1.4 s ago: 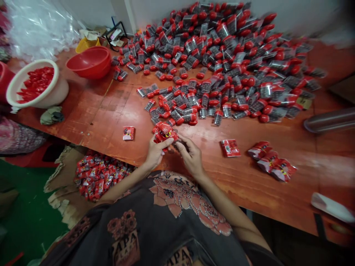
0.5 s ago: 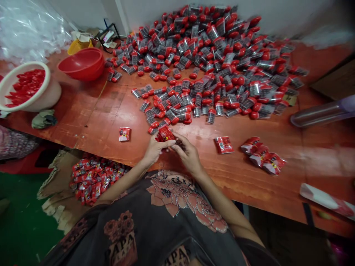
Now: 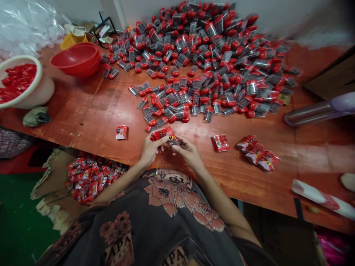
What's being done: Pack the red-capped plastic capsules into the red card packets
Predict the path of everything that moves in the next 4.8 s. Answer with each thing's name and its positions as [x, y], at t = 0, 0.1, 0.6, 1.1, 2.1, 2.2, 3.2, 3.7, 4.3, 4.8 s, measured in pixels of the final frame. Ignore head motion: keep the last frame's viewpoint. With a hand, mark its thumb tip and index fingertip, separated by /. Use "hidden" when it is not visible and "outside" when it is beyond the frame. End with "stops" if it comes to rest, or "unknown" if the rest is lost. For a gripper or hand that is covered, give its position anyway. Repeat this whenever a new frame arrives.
stack of red card packets: [159, 137] [159, 137] [158, 143] [152, 141] [151, 137] [151, 138] [149, 134] [151, 134] stops
capsule with red packet sleeve: [169, 136] [170, 136] [185, 145] [188, 143] stops
red-capped plastic capsule: hidden hidden hidden hidden [168, 136] [168, 136] [164, 142] [165, 138] [168, 140] [170, 140]
left hand: [169, 137]/[165, 132] [170, 139]/[166, 134] [161, 137]/[159, 131] [159, 138]/[154, 134] [155, 130]/[153, 131] [155, 130]/[153, 132] [157, 131]/[154, 131] [162, 136]/[158, 133] [167, 137]/[161, 134] [165, 138]/[161, 133]
right hand: [173, 146]/[173, 135] [174, 145]/[173, 139] [187, 148]/[190, 142] [163, 138]/[159, 132] [168, 141]/[168, 128] [168, 141]/[170, 127] [167, 144]/[163, 137] [170, 142]/[166, 133] [168, 144]/[168, 136] [168, 144]/[167, 135]

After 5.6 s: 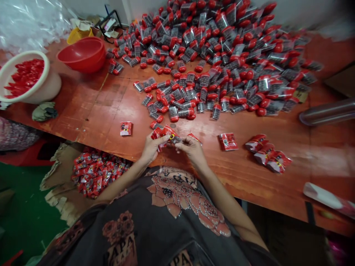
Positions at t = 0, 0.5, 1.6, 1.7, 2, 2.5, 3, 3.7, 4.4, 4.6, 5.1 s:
stack of red card packets: [159, 136] [163, 137] [152, 132] [152, 132] [153, 130] [153, 130] [153, 129] [157, 130] [159, 131] stops
red-capped plastic capsule: [174, 137] [176, 138] [184, 146] [184, 146] hidden hidden hidden hidden hidden hidden hidden
red-capped plastic capsule: [173, 113] [173, 113] [170, 118] [168, 121] [165, 129] [168, 131] [167, 133] [173, 133] [175, 137] stops
left hand: [170, 136]/[168, 133] [174, 139]/[171, 133] [155, 125]/[152, 125] [154, 124]/[152, 125] [155, 122]/[153, 124] [158, 121]/[155, 123] [162, 125]/[158, 124] [172, 137]/[167, 126] [171, 134]/[166, 127] [173, 136]/[169, 131] [167, 129]/[163, 128]
right hand: [175, 144]/[177, 141] [178, 145]/[179, 139] [174, 118]/[168, 115] [173, 120]/[167, 118] [167, 133]/[163, 132] [169, 135]/[165, 130] [170, 137]/[169, 128] [172, 141]/[172, 127] [176, 144]/[174, 132] [179, 141]/[177, 131] [179, 142]/[176, 133]

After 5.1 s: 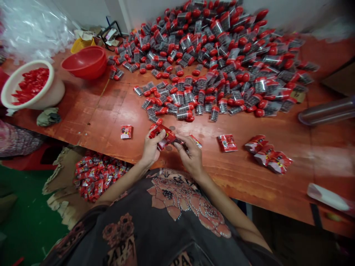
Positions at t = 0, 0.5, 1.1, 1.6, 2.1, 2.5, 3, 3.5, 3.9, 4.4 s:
stack of red card packets: [158, 134] [161, 135] [161, 133] [166, 144] [159, 141] [148, 137] [144, 138] [146, 138] [152, 137] [151, 136]
red-capped plastic capsule: hidden hidden hidden hidden hidden hidden [159, 125] [168, 129] [168, 132] [169, 132]
left hand: [166, 131]/[162, 130] [170, 134]/[164, 129] [175, 139]/[168, 131] [172, 138]/[170, 136] [164, 136]/[163, 130] [151, 132]/[148, 131] [143, 129]/[143, 127] [145, 131]/[146, 129] [152, 128]/[153, 128] [157, 129]/[154, 128]
right hand: [177, 144]/[174, 135] [177, 144]/[176, 135] [176, 145]/[176, 131] [181, 144]/[179, 143] [167, 137]/[165, 129] [161, 126]/[156, 123] [160, 130]/[154, 126] [165, 129]/[163, 131] [166, 134]/[164, 124] [169, 135]/[168, 126]

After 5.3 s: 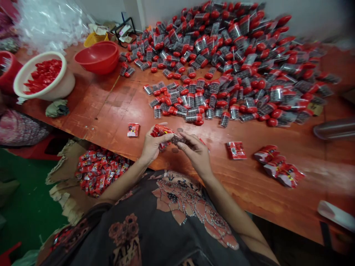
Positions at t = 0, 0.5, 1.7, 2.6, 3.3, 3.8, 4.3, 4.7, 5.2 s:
stack of red card packets: [160, 135] [166, 140] [145, 137] [163, 138] [160, 137] [162, 135] [162, 137] [165, 138] [166, 138]
red-capped plastic capsule: [175, 138] [177, 139] [192, 144] hidden hidden hidden hidden hidden hidden
red-capped plastic capsule: hidden hidden [161, 145] [178, 137] [177, 140] [179, 141] [181, 141] [178, 137] [177, 136]
left hand: [173, 135]/[167, 124] [179, 142]/[173, 136] [148, 132]/[147, 132] [168, 130]/[167, 131] [170, 132]/[165, 132] [174, 137]/[167, 133] [177, 142]/[169, 130] [176, 138]/[169, 131] [177, 137]/[170, 132]
right hand: [179, 143]/[178, 132] [181, 145]/[179, 139] [167, 145]/[161, 142] [177, 143]/[180, 130] [182, 141]/[177, 132] [178, 143]/[178, 137] [179, 145]/[178, 135] [181, 144]/[178, 134] [182, 144]/[182, 135]

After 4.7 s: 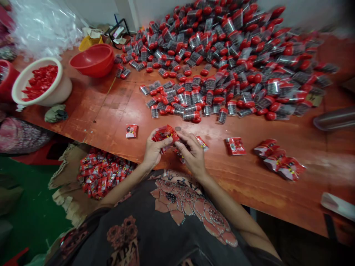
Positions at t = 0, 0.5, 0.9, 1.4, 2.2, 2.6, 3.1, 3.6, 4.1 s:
stack of red card packets: [162, 137] [163, 138] [162, 140] [160, 144] [145, 132] [141, 134] [155, 136] [155, 134] [154, 132]
red-capped plastic capsule: [174, 136] [173, 134] [172, 135] [185, 143] hidden hidden hidden hidden hidden
red-capped plastic capsule: [154, 112] [154, 112] [154, 112] [154, 112] [154, 112] [161, 119] [172, 131] [176, 133] [176, 135]
left hand: [172, 137]/[165, 130] [173, 136]/[166, 131] [172, 136]/[166, 131] [164, 135]/[162, 130] [148, 127]/[144, 126] [142, 125]/[141, 129] [157, 125]/[155, 129] [163, 129]/[159, 126] [164, 130]/[160, 126]
right hand: [177, 142]/[174, 132] [179, 142]/[178, 134] [177, 144]/[177, 131] [188, 146]/[190, 143] [158, 116]/[153, 114] [156, 126]/[154, 127] [174, 135]/[175, 132] [178, 135]/[179, 130] [177, 140]/[180, 134]

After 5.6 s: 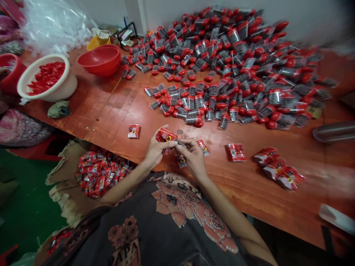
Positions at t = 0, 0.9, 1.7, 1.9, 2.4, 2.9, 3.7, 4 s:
stack of red card packets: [163, 138] [163, 143] [159, 129] [157, 131] [163, 135] [163, 137] [161, 134] [164, 136]
red-capped plastic capsule: [175, 138] [186, 146] hidden hidden hidden hidden hidden hidden
red-capped plastic capsule: hidden hidden hidden [181, 115] [182, 131] [182, 133] [178, 140] [176, 138]
left hand: [176, 142]/[168, 126] [169, 137]/[167, 131] [160, 123]/[158, 124] [161, 125]/[157, 125] [165, 126]/[165, 127] [164, 126]/[165, 129] [173, 137]/[167, 130] [176, 144]/[173, 134]
right hand: [177, 146]/[181, 142] [191, 153]/[190, 148] [178, 110]/[179, 106] [183, 113]/[182, 112] [185, 136]/[185, 127] [185, 139]/[185, 128] [180, 146]/[178, 135] [179, 147]/[180, 133]

